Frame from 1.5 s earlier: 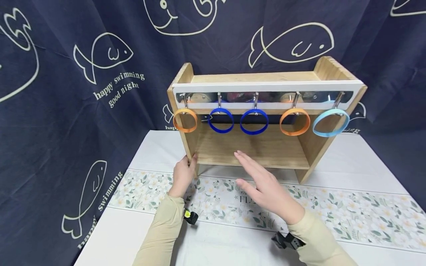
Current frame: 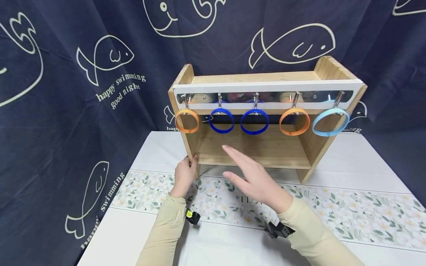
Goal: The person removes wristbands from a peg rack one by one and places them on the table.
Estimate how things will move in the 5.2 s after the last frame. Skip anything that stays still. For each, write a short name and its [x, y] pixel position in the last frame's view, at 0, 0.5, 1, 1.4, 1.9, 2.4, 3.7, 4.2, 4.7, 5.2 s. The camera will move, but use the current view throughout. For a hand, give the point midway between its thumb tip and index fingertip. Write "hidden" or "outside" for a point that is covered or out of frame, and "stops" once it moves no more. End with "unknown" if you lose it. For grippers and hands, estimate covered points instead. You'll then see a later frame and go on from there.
right hand: [228, 160] [224, 156] [222, 154] [220, 152] [217, 149] [210, 145] [197, 138] [197, 139] [202, 134] [204, 134]

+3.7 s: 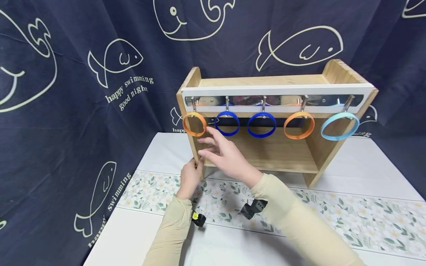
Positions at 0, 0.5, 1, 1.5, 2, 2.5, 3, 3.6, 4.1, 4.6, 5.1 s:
orange silicone wristband: [195, 124] [195, 126] [198, 126] [196, 129] [198, 139] [203, 147] [209, 152] [214, 158] [216, 162] [218, 167] [219, 172]
right hand: [204, 140] [204, 141] [209, 136] [211, 136] [213, 145] [218, 153] [224, 158] [229, 164] [231, 168] [232, 173] [233, 177]

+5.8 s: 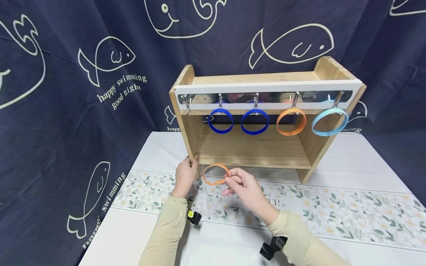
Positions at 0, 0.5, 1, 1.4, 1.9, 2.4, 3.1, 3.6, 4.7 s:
orange silicone wristband: [216, 174] [215, 179] [214, 185] [213, 190] [212, 194] [211, 202] stops
right hand: [229, 179] [229, 184] [226, 190] [224, 194] [223, 199] [222, 203] [224, 205] [229, 196] [229, 176]

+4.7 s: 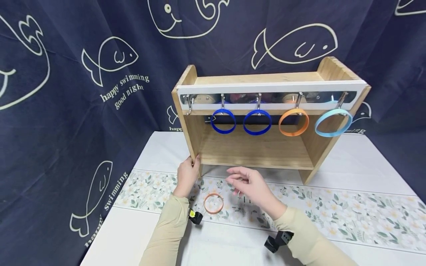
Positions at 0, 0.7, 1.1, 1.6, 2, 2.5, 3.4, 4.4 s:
right hand: [231, 177] [231, 168] [231, 157] [231, 142] [233, 136] [231, 137] [230, 138] [236, 138]

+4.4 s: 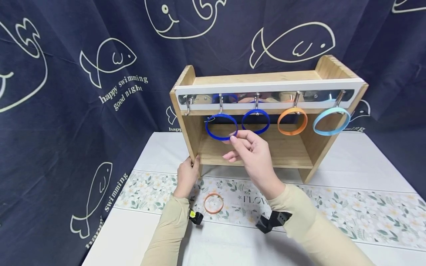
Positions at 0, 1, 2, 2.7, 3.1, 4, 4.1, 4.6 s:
dark blue silicone wristband: [221, 127] [225, 140] [230, 154] [231, 159] [230, 161] [232, 165] [233, 165] [235, 169]
right hand: [235, 138] [239, 151] [243, 164] [244, 168] [244, 170] [246, 174] [246, 174] [247, 178]

